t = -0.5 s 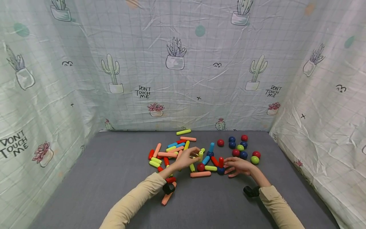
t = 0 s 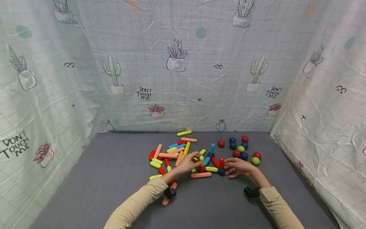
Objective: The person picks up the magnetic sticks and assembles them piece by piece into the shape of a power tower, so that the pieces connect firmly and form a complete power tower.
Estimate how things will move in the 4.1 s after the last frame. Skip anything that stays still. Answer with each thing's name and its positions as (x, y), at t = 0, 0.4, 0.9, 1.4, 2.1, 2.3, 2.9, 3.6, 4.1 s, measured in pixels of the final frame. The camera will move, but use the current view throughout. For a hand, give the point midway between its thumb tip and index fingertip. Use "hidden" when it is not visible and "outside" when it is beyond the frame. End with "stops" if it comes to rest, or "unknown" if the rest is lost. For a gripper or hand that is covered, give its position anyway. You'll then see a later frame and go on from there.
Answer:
red magnetic ball: (236, 154) (236, 154) (236, 154) (235, 154) (232, 148) (226, 144) (214, 141) stops
right hand: (224, 164) (226, 159) (234, 147) (233, 153) (230, 150) (223, 146) (213, 142) (222, 139) (220, 146)

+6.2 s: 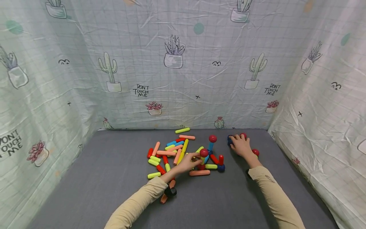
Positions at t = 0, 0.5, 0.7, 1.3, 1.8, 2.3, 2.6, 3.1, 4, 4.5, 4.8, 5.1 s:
dark blue magnetic ball: (230, 143) (231, 144) (231, 145) (221, 148) (224, 153) stops
long peach magnetic stick: (200, 173) (200, 173) (200, 173) (200, 173) (200, 173) (200, 173) (202, 173) (202, 174) (221, 162) (215, 161) stops
left hand: (202, 161) (202, 161) (202, 161) (202, 160) (202, 161) (199, 171) (198, 175) (199, 176) (214, 160) (211, 159) (212, 161) (213, 161)
right hand: (229, 142) (229, 144) (230, 145) (219, 150) (221, 155) stops

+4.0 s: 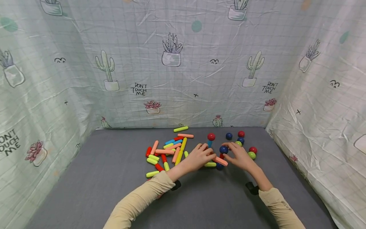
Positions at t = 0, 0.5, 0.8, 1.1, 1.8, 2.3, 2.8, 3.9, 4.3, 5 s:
long yellow magnetic stick: (180, 157) (180, 157) (180, 157) (180, 157) (180, 157) (180, 158) (184, 157) (199, 150) (202, 146) (204, 146)
left hand: (213, 158) (209, 157) (211, 159) (212, 159) (180, 156) (178, 164) (184, 163) (198, 144) (201, 144) (207, 127)

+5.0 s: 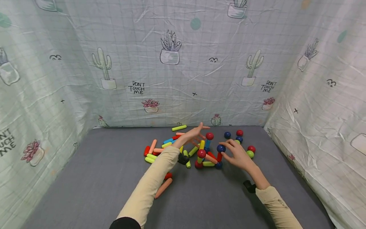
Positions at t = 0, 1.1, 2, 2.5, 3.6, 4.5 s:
magnetic stick-and-ball tower structure: (209, 158) (209, 158) (208, 159) (206, 160) (195, 173) (196, 173)
red magnetic ball: (209, 136) (206, 137) (206, 137) (204, 138) (199, 149) (200, 149)
red magnetic ball: (201, 153) (201, 153) (201, 155) (198, 156) (182, 169) (184, 168)
dark blue magnetic ball: (221, 148) (222, 148) (221, 149) (218, 150) (207, 168) (210, 170)
long peach magnetic stick: (211, 159) (211, 159) (211, 160) (208, 162) (195, 177) (196, 175)
long yellow magnetic stick: (202, 145) (202, 145) (204, 145) (202, 147) (192, 161) (194, 161)
left hand: (206, 126) (204, 138) (203, 156) (198, 158) (183, 170) (185, 172)
right hand: (219, 150) (220, 150) (220, 150) (217, 152) (207, 170) (195, 151)

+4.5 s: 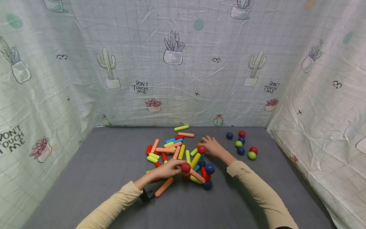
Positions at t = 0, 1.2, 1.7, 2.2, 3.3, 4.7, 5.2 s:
long lime magnetic stick: (195, 151) (212, 152) (206, 165) stops
left hand: (187, 171) (185, 165) (185, 165) (185, 165) (204, 149) (180, 167) (176, 174)
right hand: (197, 150) (210, 149) (205, 163) (203, 163) (205, 162) (209, 151) (199, 150)

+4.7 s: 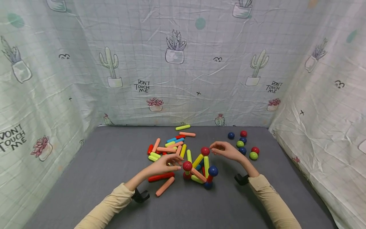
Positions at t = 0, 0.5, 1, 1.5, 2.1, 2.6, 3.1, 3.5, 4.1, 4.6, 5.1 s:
short red magnetic stick: hidden hidden hidden hidden (163, 168) (175, 153) (193, 153) (194, 154) stops
short lime magnetic stick: (153, 158) (153, 158) (153, 158) (153, 158) (162, 163) (170, 166) (184, 186) stops
left hand: (181, 165) (176, 173) (173, 175) (165, 173) (163, 168) (176, 154) (193, 152) (195, 154) (197, 156) (194, 154) (177, 173)
right hand: (210, 151) (200, 149) (202, 146) (203, 148) (204, 150) (204, 150) (204, 150) (204, 150) (203, 151) (204, 149) (212, 158)

